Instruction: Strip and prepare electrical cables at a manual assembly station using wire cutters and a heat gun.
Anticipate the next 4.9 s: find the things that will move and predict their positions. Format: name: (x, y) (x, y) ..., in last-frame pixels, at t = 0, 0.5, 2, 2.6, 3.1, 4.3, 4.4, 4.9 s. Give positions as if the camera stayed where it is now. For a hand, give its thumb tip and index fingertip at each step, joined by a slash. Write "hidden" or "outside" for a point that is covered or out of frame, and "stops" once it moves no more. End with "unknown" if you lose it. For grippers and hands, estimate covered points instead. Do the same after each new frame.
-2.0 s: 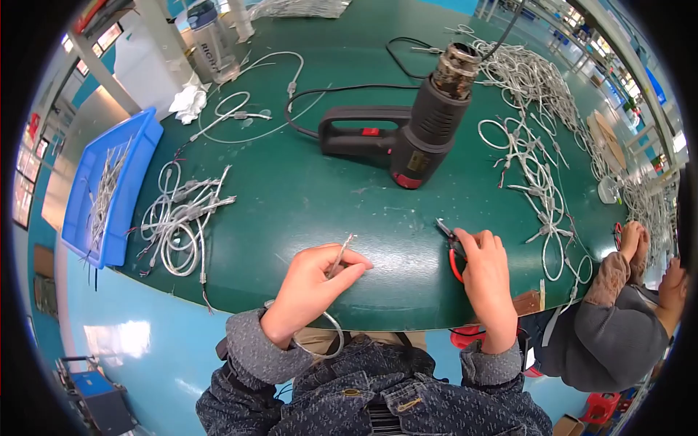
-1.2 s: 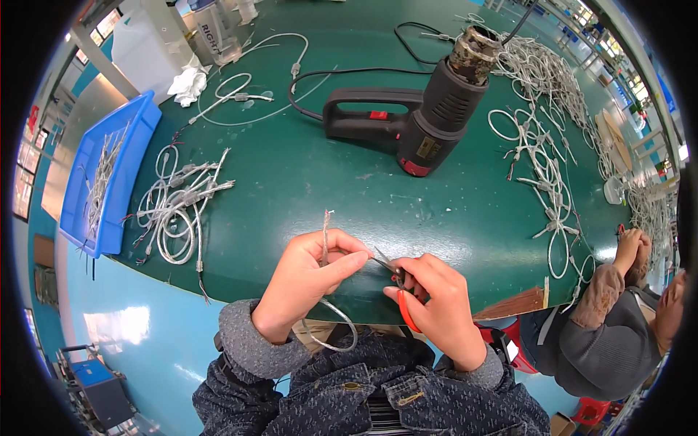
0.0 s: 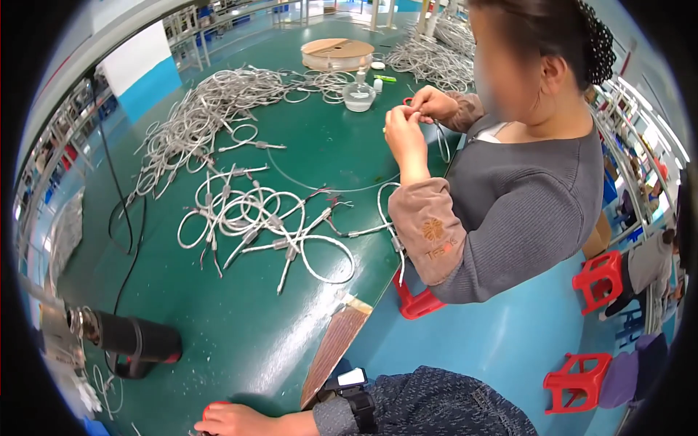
red-handled scissors: (212, 414) (222, 401) (214, 411) (218, 415) (216, 424) (215, 423) (213, 426) (245, 427)
left hand: (221, 434)/(220, 432) outside outside outside outside/(218, 433) (219, 433)/(218, 431) (219, 434)/(218, 431) (202, 424)/(203, 420)
right hand: (211, 430)/(190, 419) (229, 431)/(212, 421) outside outside outside (224, 428)/(201, 416) (222, 429)/(198, 416) (247, 435)/(220, 412)

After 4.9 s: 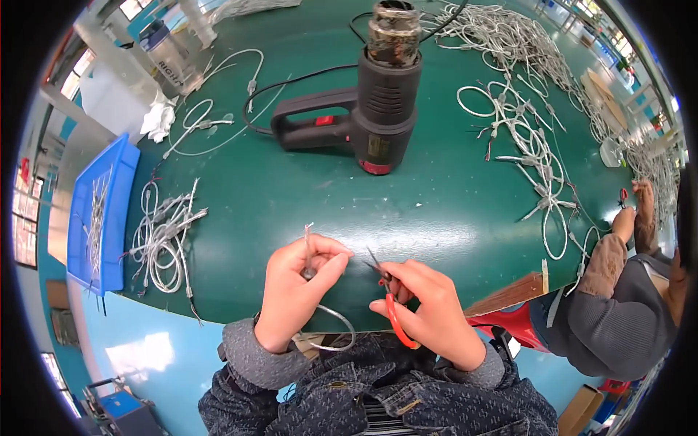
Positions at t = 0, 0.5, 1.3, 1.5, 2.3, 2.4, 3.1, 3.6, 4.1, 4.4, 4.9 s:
red-handled scissors: (390, 300) (372, 296) (370, 290) (370, 291) (353, 280) (352, 277) (367, 263) (359, 274) (389, 274) (416, 269) (430, 259)
white cable with grey connector: (330, 312) (333, 315) (334, 313) (332, 314) (321, 311) (319, 309) (320, 316) (328, 321) (330, 323) (325, 321) (303, 308)
left hand: (338, 259)/(340, 256) (342, 265)/(345, 260) (345, 260)/(342, 258) (344, 262)/(340, 260) (330, 256)/(326, 256) (329, 256)/(325, 254) (320, 267)/(322, 262) (327, 274)/(325, 271) (339, 283)/(339, 276) (332, 272)/(336, 262) (307, 263)/(307, 253)
right hand: (374, 307)/(379, 264) (362, 299)/(365, 260) (360, 293)/(366, 262) (361, 293)/(368, 267) (361, 281)/(367, 268) (365, 278)/(369, 268) (370, 267)/(378, 239) (358, 277)/(359, 247) (389, 282)/(389, 255) (411, 277)/(416, 248) (433, 270)/(433, 242)

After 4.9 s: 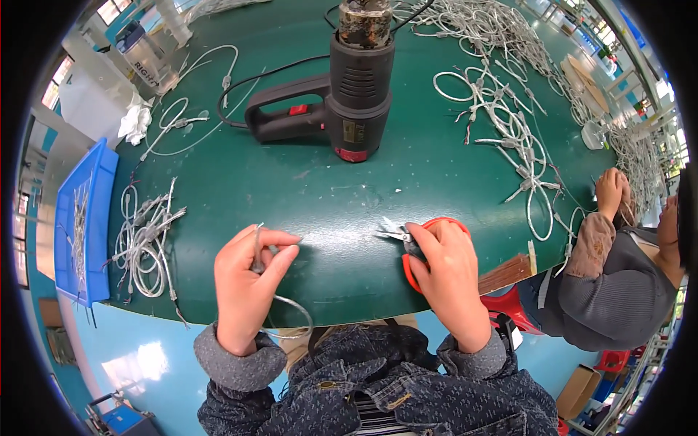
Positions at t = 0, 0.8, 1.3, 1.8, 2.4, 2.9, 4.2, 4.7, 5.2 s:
red-handled scissors: (416, 244) (384, 291) (365, 293) (370, 297) (384, 299) (395, 296) (431, 234) stops
white cable with grey connector: (289, 302) (306, 310) (314, 314) (316, 316) (325, 326) (319, 317) (312, 317) (302, 327) (277, 336)
thin clear heat-shrink tube: hidden hidden hidden hidden hidden hidden hidden (328, 286) (275, 325)
left hand: (290, 255)/(289, 244) (319, 258)/(321, 252) (326, 263)/(326, 258) (329, 266)/(330, 264) (349, 271)/(346, 267) (338, 265)/(336, 259) (327, 265)/(325, 257) (331, 289)/(328, 281) (285, 282)/(288, 262)
right hand: (419, 256)/(418, 226) (372, 294)/(379, 267) (351, 299)/(363, 270) (349, 306)/(361, 281) (365, 298)/(362, 298) (377, 292)/(371, 304) (440, 246)/(438, 223) (342, 283)/(338, 268) (325, 292)/(325, 285)

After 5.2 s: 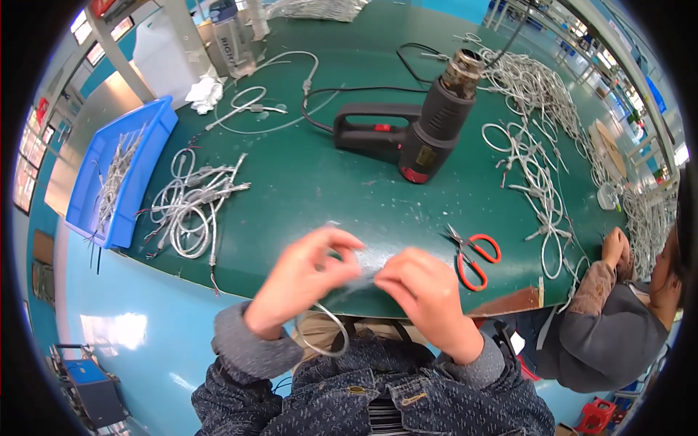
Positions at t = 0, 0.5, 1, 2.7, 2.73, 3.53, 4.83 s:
white cable with grey connector: (327, 313) (284, 341) (373, 339) (406, 366) (407, 369) (382, 347) (395, 353)
thin clear heat-shrink tube: (349, 291) (291, 204) (289, 218) stops
left hand: (349, 264)/(354, 248) (261, 287)/(283, 309) (378, 297)/(376, 301) (375, 330)/(372, 315) (375, 332)/(372, 316) (387, 306)/(378, 295) (391, 312)/(378, 301)
right hand: (382, 279)/(386, 271) (334, 230)/(333, 223) (392, 282)/(380, 284) (385, 326)/(384, 334) (385, 328)/(383, 336) (389, 298)/(387, 302) (384, 319)/(393, 319)

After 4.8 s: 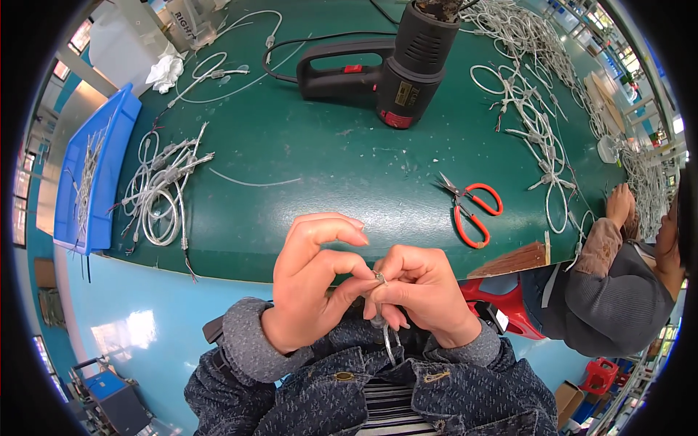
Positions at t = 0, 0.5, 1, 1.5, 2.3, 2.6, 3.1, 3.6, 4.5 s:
white cable with grey connector: (386, 332) (396, 329) (395, 321) (397, 321) (399, 320) (382, 308) (385, 309) (390, 320) (396, 319)
left hand: (378, 283)/(361, 272) (370, 287)/(366, 267) (368, 283)/(377, 272) (367, 280)/(369, 274) (378, 275)/(373, 283) (371, 268)/(373, 263) (372, 270)/(367, 261) (366, 266)/(365, 256) (363, 279)/(355, 268)
right hand: (370, 291)/(381, 290) (377, 286)/(375, 286) (379, 290)/(375, 278) (375, 286)/(378, 281) (378, 284)/(383, 281) (379, 268)/(373, 270) (379, 268)/(375, 265) (381, 275)/(379, 272) (373, 283)/(374, 285)

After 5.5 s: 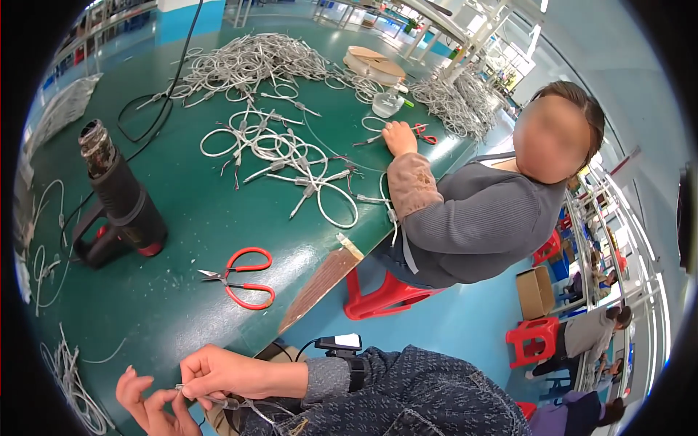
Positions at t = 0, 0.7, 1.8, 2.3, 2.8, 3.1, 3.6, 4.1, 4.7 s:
white cable with grey connector: (249, 405) (248, 405) (248, 406) (248, 409) (238, 407) (240, 411) (244, 416) (235, 403) (234, 399)
left hand: (170, 386)/(168, 390) (175, 393)/(168, 392) (166, 388)/(160, 388) (161, 387)/(158, 391) (186, 388)/(170, 390) (197, 391)/(176, 393) (195, 387)/(181, 394) (193, 373)/(172, 368) (181, 365)/(171, 358)
right hand: (186, 390)/(194, 394) (182, 389)/(188, 393) (174, 389)/(181, 397) (175, 388)/(182, 394) (190, 390)/(193, 395) (197, 394)/(198, 399) (201, 391)/(204, 396) (204, 364)/(200, 365) (200, 355)/(196, 359)

